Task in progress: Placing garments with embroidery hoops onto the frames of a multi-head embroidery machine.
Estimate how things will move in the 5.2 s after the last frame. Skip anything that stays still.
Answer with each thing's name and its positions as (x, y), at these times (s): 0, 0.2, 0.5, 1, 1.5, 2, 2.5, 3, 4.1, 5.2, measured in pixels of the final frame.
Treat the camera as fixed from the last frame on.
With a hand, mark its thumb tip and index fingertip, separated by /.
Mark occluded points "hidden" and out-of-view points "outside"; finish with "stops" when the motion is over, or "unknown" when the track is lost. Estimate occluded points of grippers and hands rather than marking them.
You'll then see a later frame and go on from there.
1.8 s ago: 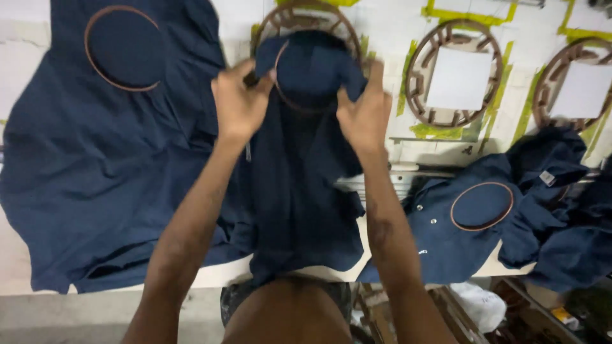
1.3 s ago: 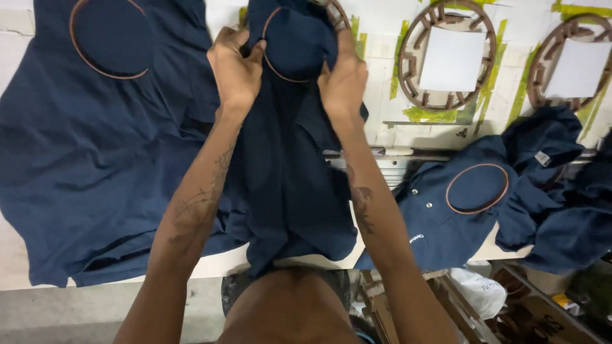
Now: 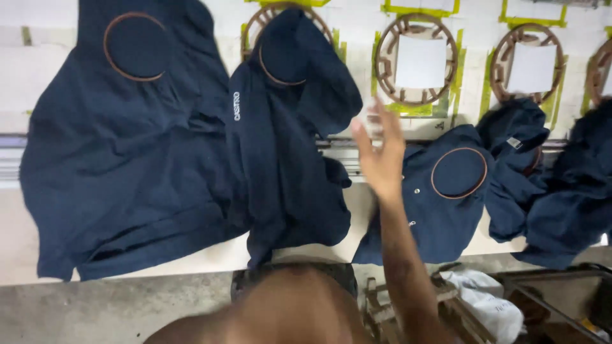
navy polo shirt with embroidery hoop: (292, 139) (292, 139) (292, 139) (293, 140) (294, 143) (275, 165) (284, 170) (282, 179) (294, 150) (293, 148)
right hand: (355, 121)/(375, 95) (340, 158)/(348, 136) (340, 172)/(343, 154) (328, 181)/(331, 180) (333, 227)/(342, 200) (326, 205)/(339, 194) (397, 231)/(391, 202) (422, 206)/(417, 212) (393, 90)/(393, 73) outside

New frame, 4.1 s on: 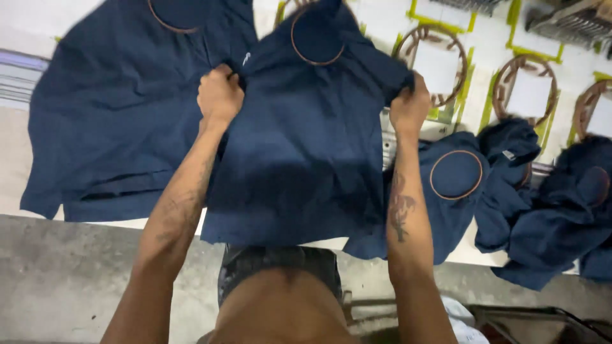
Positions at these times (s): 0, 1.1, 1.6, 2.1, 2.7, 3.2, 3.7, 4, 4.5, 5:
navy polo shirt with embroidery hoop: (301, 134) (298, 126) (307, 123) (308, 117) (313, 117) (311, 119) (311, 122) (305, 112) (302, 110) (307, 117)
left hand: (240, 73)/(237, 73) (299, 18)/outside outside outside outside outside outside (374, 74)/(364, 42) (353, 104)/(356, 84) (338, 40)/(351, 29)
right hand: (404, 87)/(407, 70) outside (335, 24)/(347, 7) (364, 3)/outside (364, 6)/(376, 5) outside (354, 1)/(364, 8) outside/(372, 8) (346, 28)/(355, 3) (390, 45)/(387, 50)

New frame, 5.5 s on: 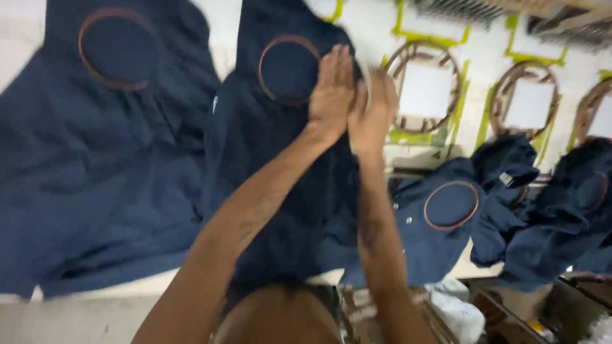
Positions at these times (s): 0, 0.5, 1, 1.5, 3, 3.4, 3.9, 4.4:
navy polo shirt with embroidery hoop: (285, 148) (289, 165) (283, 153) (283, 157) (286, 160) (289, 155) (278, 181) (278, 181)
navy polo shirt with embroidery hoop: (432, 225) (432, 225) (432, 225) (432, 225) (432, 225) (432, 225) (432, 225) (431, 254)
left hand: (350, 84)/(353, 60) (307, 114)/(293, 87) (295, 103)/(235, 51) (288, 102)/(233, 51) (308, 99)/(311, 87) (307, 34)/(298, 0) (290, 90)/(287, 52) (388, 248)/(397, 228)
right hand: (360, 84)/(366, 65) (313, 57)/(327, 22) (308, 99)/(342, 57) (309, 101)/(344, 61) (306, 59)/(318, 24) (307, 53)/(319, 21) (361, 98)/(385, 69) (493, 226)/(497, 217)

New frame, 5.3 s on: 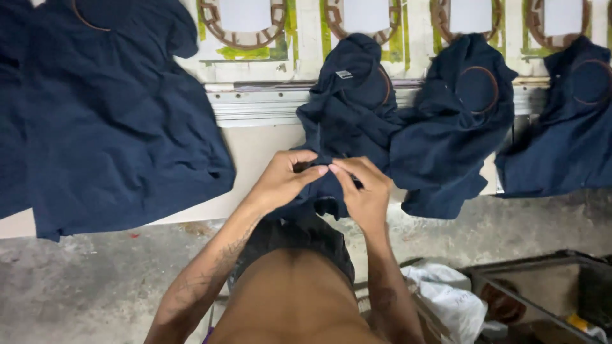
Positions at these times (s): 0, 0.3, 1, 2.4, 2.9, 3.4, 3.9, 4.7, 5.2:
navy polo shirt with embroidery hoop: (316, 191) (317, 188) (302, 178) (282, 176) (303, 201) (274, 201) (281, 200) (271, 178) (267, 179)
left hand: (324, 167)/(323, 171) (324, 177)/(323, 177) (325, 189)/(322, 197) (278, 161)/(282, 158) (300, 234)/(290, 244) (262, 225)/(233, 156) (262, 203)/(269, 200) (225, 181)/(233, 151) (199, 158)/(202, 126)
right hand: (330, 165)/(331, 161) (345, 156)/(343, 160) (331, 164)/(329, 167) (377, 191)/(341, 167) (329, 192)/(327, 187) (289, 206)/(279, 181) (306, 207)/(293, 180) (309, 185)/(324, 149) (332, 155)/(314, 122)

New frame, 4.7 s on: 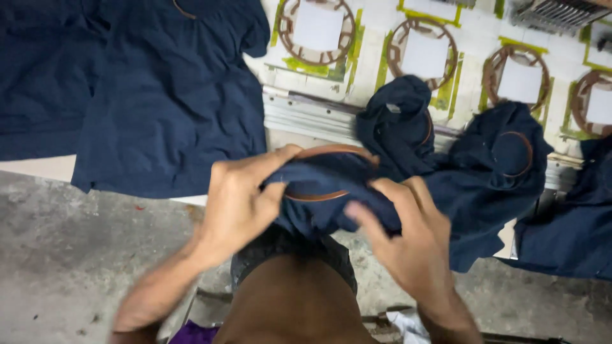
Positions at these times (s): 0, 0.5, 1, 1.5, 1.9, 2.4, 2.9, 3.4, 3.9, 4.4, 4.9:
navy polo shirt with embroidery hoop: (325, 191) (334, 193) (299, 107) (299, 91) (300, 105) (297, 112) (300, 110) (297, 107) (299, 117) (308, 118) (305, 122)
left hand: (283, 183)/(300, 159) (283, 157)/(292, 131) (272, 44)/(285, 33) (292, 20)/(289, 13) (294, 22)/(292, 20) (296, 41)/(297, 15) (301, 55)/(296, 15) (314, 199)/(303, 186) (298, 216)/(295, 206) (298, 192)/(295, 194) (294, 176)/(287, 168)
right hand: (354, 207)/(379, 178) (398, 187)/(381, 153) (336, 74)/(341, 59) (338, 43)/(351, 21) (333, 54)/(349, 28) (335, 60)/(338, 50) (312, 58)/(342, 32) (373, 66)/(376, 52) (314, 214)/(323, 200) (377, 167)/(380, 164) (361, 170)/(363, 153)

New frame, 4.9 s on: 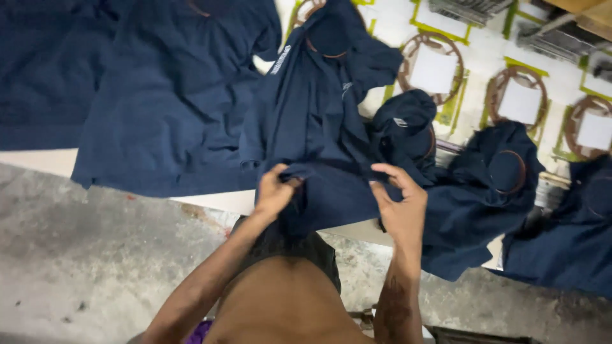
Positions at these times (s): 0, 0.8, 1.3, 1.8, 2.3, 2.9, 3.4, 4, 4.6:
navy polo shirt with embroidery hoop: (316, 129) (303, 119) (306, 118) (306, 113) (309, 96) (307, 102) (307, 98) (314, 94) (318, 95)
left hand: (299, 180)/(292, 170) (159, 113)/(171, 85) (255, 127)/(258, 120) (299, 72)/(293, 52) (286, 21)/(285, 26) (296, 28)/(300, 0) (301, 18)/outside outside outside
right hand: (370, 183)/(374, 167) (421, 162)/(425, 146) (346, 186)/(350, 166) (332, 66)/(337, 50) outside outside outside (370, 3)/(373, 1) outside

